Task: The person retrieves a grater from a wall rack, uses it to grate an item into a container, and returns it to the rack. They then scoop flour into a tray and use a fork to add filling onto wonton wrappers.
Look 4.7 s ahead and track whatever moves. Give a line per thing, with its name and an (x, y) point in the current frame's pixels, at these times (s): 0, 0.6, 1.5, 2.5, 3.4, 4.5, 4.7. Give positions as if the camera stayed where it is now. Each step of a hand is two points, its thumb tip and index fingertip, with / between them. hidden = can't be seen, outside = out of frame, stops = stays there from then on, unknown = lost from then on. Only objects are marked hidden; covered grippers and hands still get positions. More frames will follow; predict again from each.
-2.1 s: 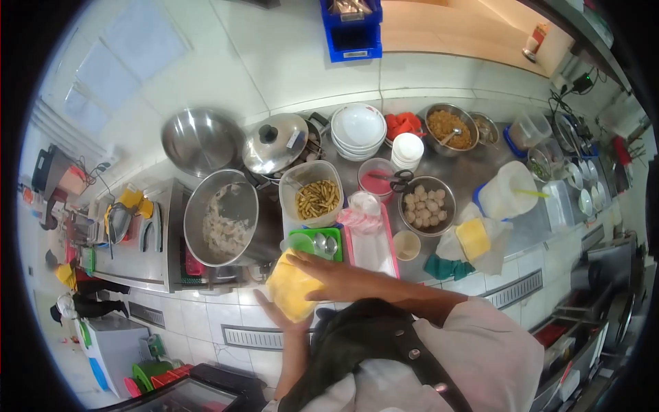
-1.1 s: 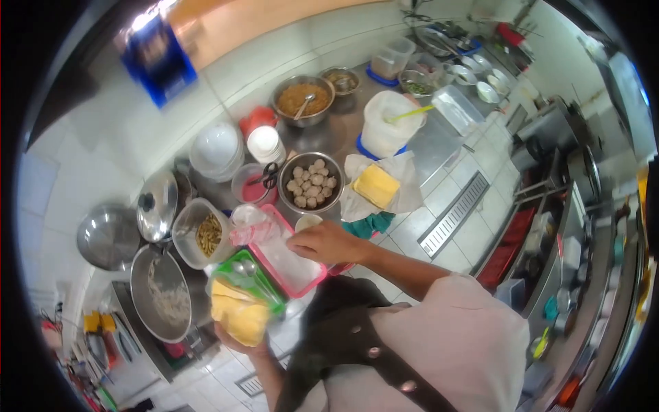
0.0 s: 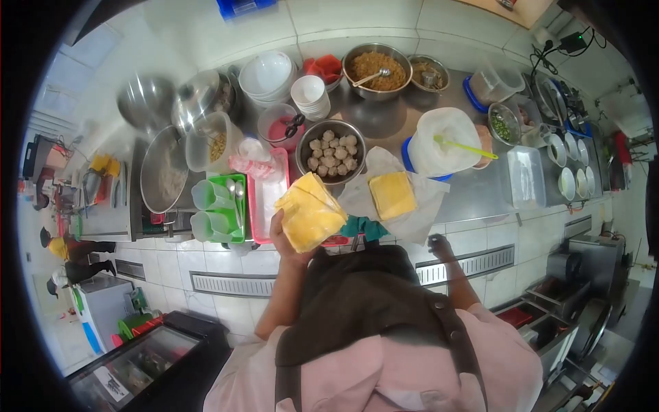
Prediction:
stack of yellow wonton wrappers: (310, 212) (325, 228) (344, 220) (493, 165) (481, 168) (462, 204) (464, 197)
metal fork: hidden hidden hidden hidden (559, 148) (490, 165) (489, 160)
left hand: (277, 210)/(301, 191) (310, 231)/(328, 211) (323, 241)/(325, 213) (487, 154)/(477, 132) (471, 158)/(465, 136) (452, 193)/(457, 183) (456, 188)/(460, 180)
right hand: (427, 245)/(428, 244) (347, 238)/(337, 222) (373, 220)/(368, 205) (543, 127)/(542, 125) (565, 148)/(566, 150) (503, 182)/(494, 168) (499, 172)/(492, 159)

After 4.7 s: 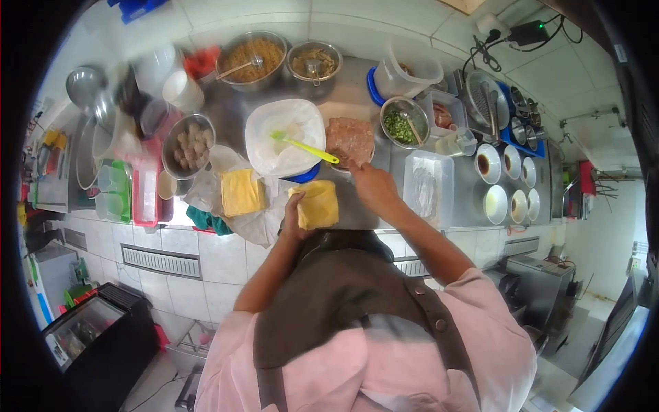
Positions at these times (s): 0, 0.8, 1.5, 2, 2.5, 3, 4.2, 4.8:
stack of yellow wonton wrappers: (316, 204) (318, 191) (321, 203) (339, 198) (332, 197) (330, 200) (349, 175) (357, 173)
metal fork: (348, 164) (348, 165) (360, 184) (366, 186) (365, 188) (367, 182) (374, 165) (375, 174)
left hand: (301, 193)/(317, 183) (304, 186)/(321, 172) (303, 198)/(322, 179) (324, 193)/(340, 173) (314, 194)/(329, 177) (314, 195)/(330, 181) (333, 173)/(347, 160) (349, 163)/(358, 159)
right hand: (360, 179)/(355, 163) (369, 177)/(359, 169) (385, 197)/(370, 185) (387, 195)/(377, 189) (386, 206)/(375, 191) (383, 201)/(376, 186) (390, 178)/(384, 169) (390, 189)/(380, 175)

